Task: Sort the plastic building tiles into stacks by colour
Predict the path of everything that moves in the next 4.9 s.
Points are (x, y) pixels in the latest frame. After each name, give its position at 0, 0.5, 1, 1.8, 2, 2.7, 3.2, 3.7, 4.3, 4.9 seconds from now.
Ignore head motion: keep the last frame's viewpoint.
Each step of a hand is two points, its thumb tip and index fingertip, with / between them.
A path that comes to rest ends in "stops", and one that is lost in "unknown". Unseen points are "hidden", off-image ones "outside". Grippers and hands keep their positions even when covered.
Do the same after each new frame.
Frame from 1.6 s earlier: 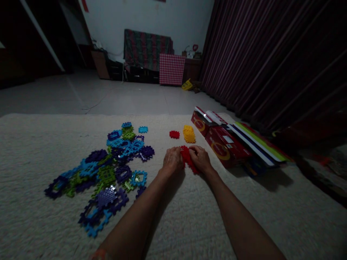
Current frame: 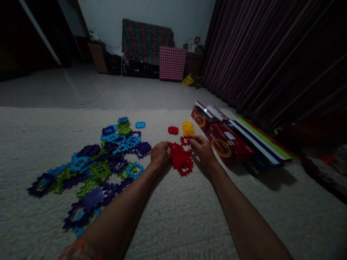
red open-frame tile: (187, 141) (192, 149) (188, 135) (173, 129) stops
red open-frame tile: hidden hidden hidden hidden hidden (176, 149) (179, 142) (178, 145) (175, 139) (173, 146)
left hand: (168, 147)/(171, 145) (168, 147)/(171, 145) (166, 146)/(170, 142) (166, 146)/(170, 142) (166, 146)/(169, 142) (163, 144)/(167, 138) stops
right hand: (190, 141)/(189, 139) (198, 154)/(189, 145) (185, 142)/(183, 131) (174, 132)/(173, 127) (178, 133)/(174, 128) (177, 146)/(176, 148) (181, 141)/(179, 143) (178, 146)/(178, 143) (180, 137)/(177, 140) (170, 148)/(175, 147)

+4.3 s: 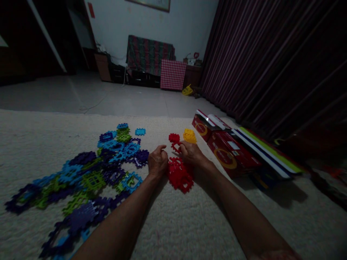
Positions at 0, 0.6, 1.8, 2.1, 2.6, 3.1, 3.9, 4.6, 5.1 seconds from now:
red open-frame tile: (177, 147) (174, 155) (174, 136) stops
red cut-out tile: hidden hidden hidden hidden hidden hidden (175, 164) (184, 157) (181, 158)
left hand: (162, 152)/(166, 147) (163, 152)/(166, 147) (162, 153)/(166, 147) (162, 152)/(165, 146) (159, 152)/(164, 147) (161, 156)/(165, 150) (169, 157)/(175, 153) (166, 154)/(170, 150) (165, 154)/(169, 150)
right hand: (181, 145)/(178, 149) (171, 157)/(176, 156) (175, 139)/(173, 133) (177, 156)/(174, 150) (177, 163)/(175, 159) (178, 162)/(175, 161) (179, 166)/(174, 161) (184, 155)/(182, 152) (184, 161)/(181, 153)

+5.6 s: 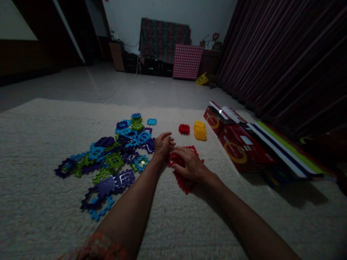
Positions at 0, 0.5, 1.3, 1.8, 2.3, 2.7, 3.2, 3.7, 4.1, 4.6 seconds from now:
red open-frame tile: (176, 159) (177, 147) (182, 143) (178, 139) (174, 137) (177, 140) (177, 142) (186, 127) stops
left hand: (170, 137)/(171, 133) (167, 136)/(167, 133) (177, 143)/(182, 141) (173, 141)/(177, 135) (172, 137)/(170, 131) (174, 138)/(173, 131) stops
right hand: (176, 163)/(170, 154) (181, 151)/(174, 148) (184, 145)/(178, 141) (186, 143)/(179, 135) (183, 153)/(174, 146) (180, 147)/(175, 137) (180, 149)/(175, 140) (187, 131)/(185, 124) (187, 129)/(184, 123) (188, 148)/(187, 144)

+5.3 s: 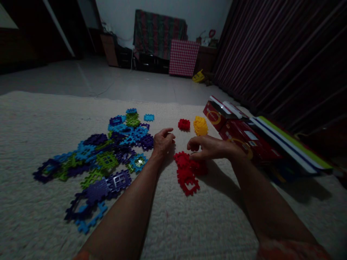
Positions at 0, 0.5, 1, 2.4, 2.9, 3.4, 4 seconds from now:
red cut-out tile: (193, 155) (183, 154) (184, 143) hidden (185, 122) stops
red cut-out tile: (182, 159) (182, 159) (182, 159) (182, 159) (182, 159) (186, 155) (185, 136)
right hand: (192, 157)/(188, 151) (182, 166)/(176, 157) (182, 145)/(180, 140) unknown

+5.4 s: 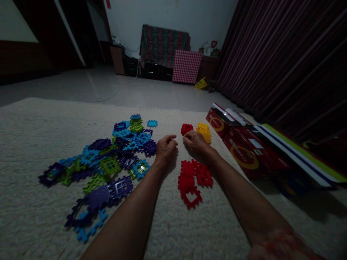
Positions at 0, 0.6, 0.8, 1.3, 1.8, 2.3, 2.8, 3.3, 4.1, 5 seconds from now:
solid red square tile: (188, 168) (188, 168) (188, 168) (188, 166) (188, 131) stops
solid red square tile: (186, 182) (186, 182) (186, 182) (186, 182) (186, 182) (186, 182) (186, 182) (186, 182) (186, 179) (193, 153)
right hand: (185, 138)/(183, 140) (196, 167)/(197, 165) (197, 169)/(198, 168) (192, 171)/(191, 164) (193, 135)/(191, 136) (193, 131)/(189, 132) (192, 132)/(188, 130) (198, 135)/(193, 134) (186, 170)/(182, 173) (197, 156)/(195, 156)

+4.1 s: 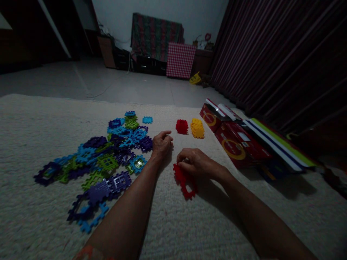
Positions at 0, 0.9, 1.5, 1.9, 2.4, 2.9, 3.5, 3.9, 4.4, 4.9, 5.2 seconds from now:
solid red square tile: (181, 171) (187, 147) (187, 146) (188, 145) (182, 127) stops
red toothed tile: (199, 167) (199, 167) (199, 167) (199, 167) (199, 167) (199, 167) (199, 167) (199, 167) (194, 162) (195, 152) (196, 154)
right hand: (181, 163)/(177, 166) (191, 150)/(189, 150) (189, 149)/(184, 141) (191, 141)/(185, 141) (186, 130)/(181, 131) (185, 131)/(181, 129) (190, 129)/(184, 125) (200, 152)/(197, 149) (190, 167)/(188, 153) (196, 157)/(190, 150) (195, 157)/(189, 150)

